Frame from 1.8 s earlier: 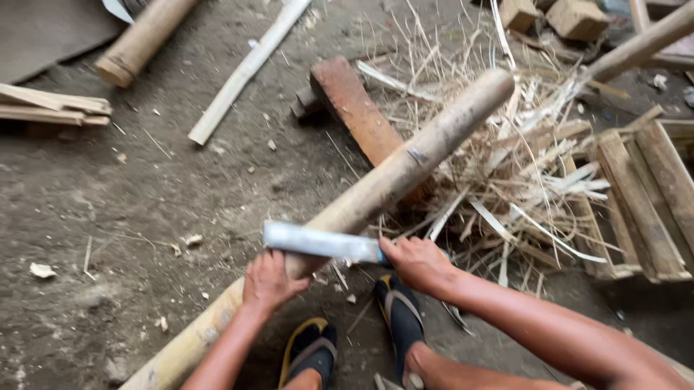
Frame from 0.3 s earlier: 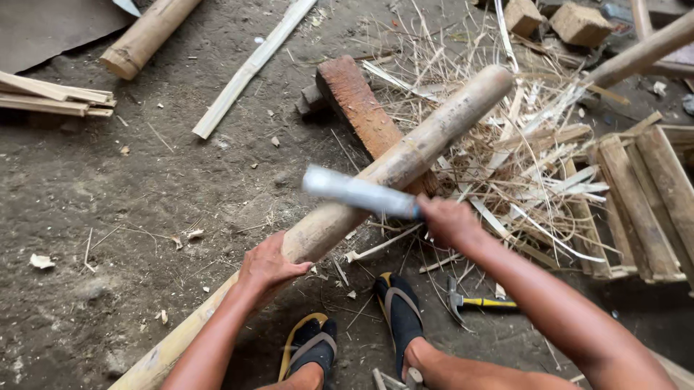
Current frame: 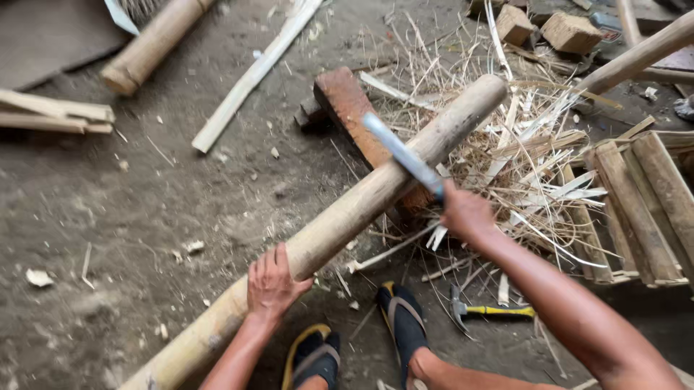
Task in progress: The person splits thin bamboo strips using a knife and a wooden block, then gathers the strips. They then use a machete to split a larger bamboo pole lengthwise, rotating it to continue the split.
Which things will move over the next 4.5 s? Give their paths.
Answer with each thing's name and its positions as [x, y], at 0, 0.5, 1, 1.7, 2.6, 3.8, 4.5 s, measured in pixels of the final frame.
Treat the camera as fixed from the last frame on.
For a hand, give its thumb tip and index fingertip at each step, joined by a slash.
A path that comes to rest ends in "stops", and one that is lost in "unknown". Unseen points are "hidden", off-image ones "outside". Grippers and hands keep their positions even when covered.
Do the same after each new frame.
long bamboo pole: [314, 244] [313, 243] [317, 246] [303, 227] [257, 184] [225, 218] [207, 195]
machete with black and blue handle: [414, 165] [378, 187] [401, 183] [456, 184] [430, 178] stops
left hand: [313, 280]/[280, 239] [314, 281]/[283, 246] [321, 277]/[286, 245] [322, 249]/[292, 208] [238, 33]/[195, 24] [227, 197]/[237, 213] [552, 286]/[541, 274]
right hand: [448, 211]/[448, 196] [427, 223]/[424, 205] [454, 209]/[448, 199] [435, 198]/[448, 200] [295, 272]/[311, 209] [409, 174]/[418, 138] [551, 383]/outside

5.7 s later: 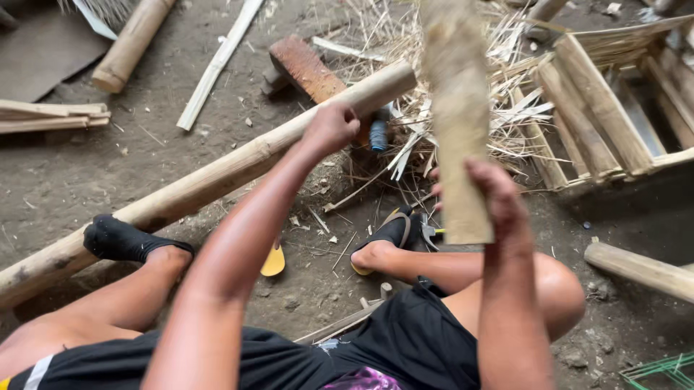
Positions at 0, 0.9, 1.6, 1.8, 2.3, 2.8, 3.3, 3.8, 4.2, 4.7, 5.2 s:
machete with black and blue handle: [380, 126] [283, 127] [206, 84] [244, 37] outside outside outside outside outside outside [324, 13]
short bamboo club: [458, 114] [381, 159] [358, 109] [354, 120] [384, 96] [397, 102] [399, 105] [400, 108] [455, 80] [409, 74] outside
left hand: [358, 123]/[353, 122] [264, 129]/[257, 119] [210, 22]/[191, 28] outside outside outside outside outside outside outside outside
right hand: [466, 162]/[440, 168] [383, 197]/[385, 194] [362, 173]/[368, 156] [358, 173]/[370, 151] [375, 148]/[387, 141] [383, 147]/[396, 146] [387, 147]/[401, 149] [390, 150]/[402, 152] [450, 119]/[455, 125] [408, 101]/[421, 84] [439, 53]/[455, 44]

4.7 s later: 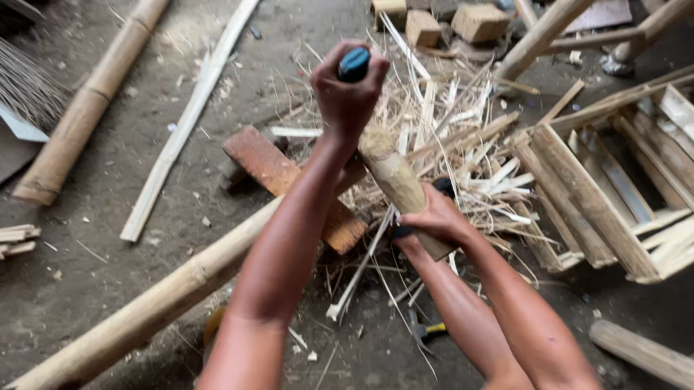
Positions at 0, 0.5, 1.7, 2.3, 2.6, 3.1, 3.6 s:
machete with black and blue handle: [354, 81] [298, 149] [147, 260] [205, 213] [285, 188] [218, 201] [155, 267]
short bamboo club: [403, 193] [519, 90] [497, 199] [273, 306] [353, 261] [289, 261] [524, 204]
left hand: [377, 56]/[372, 58] [269, 117]/[269, 111] [43, 248]/[59, 246] [216, 187]/[221, 188] [306, 175]/[305, 171] [189, 164]/[197, 168] [60, 265]/[77, 263]
right hand: [405, 220]/[416, 186] [438, 177]/[454, 153] [402, 232]/[400, 221] [285, 340]/[291, 306] [364, 312]/[368, 287] [323, 298]/[318, 286] [493, 214]/[482, 199]

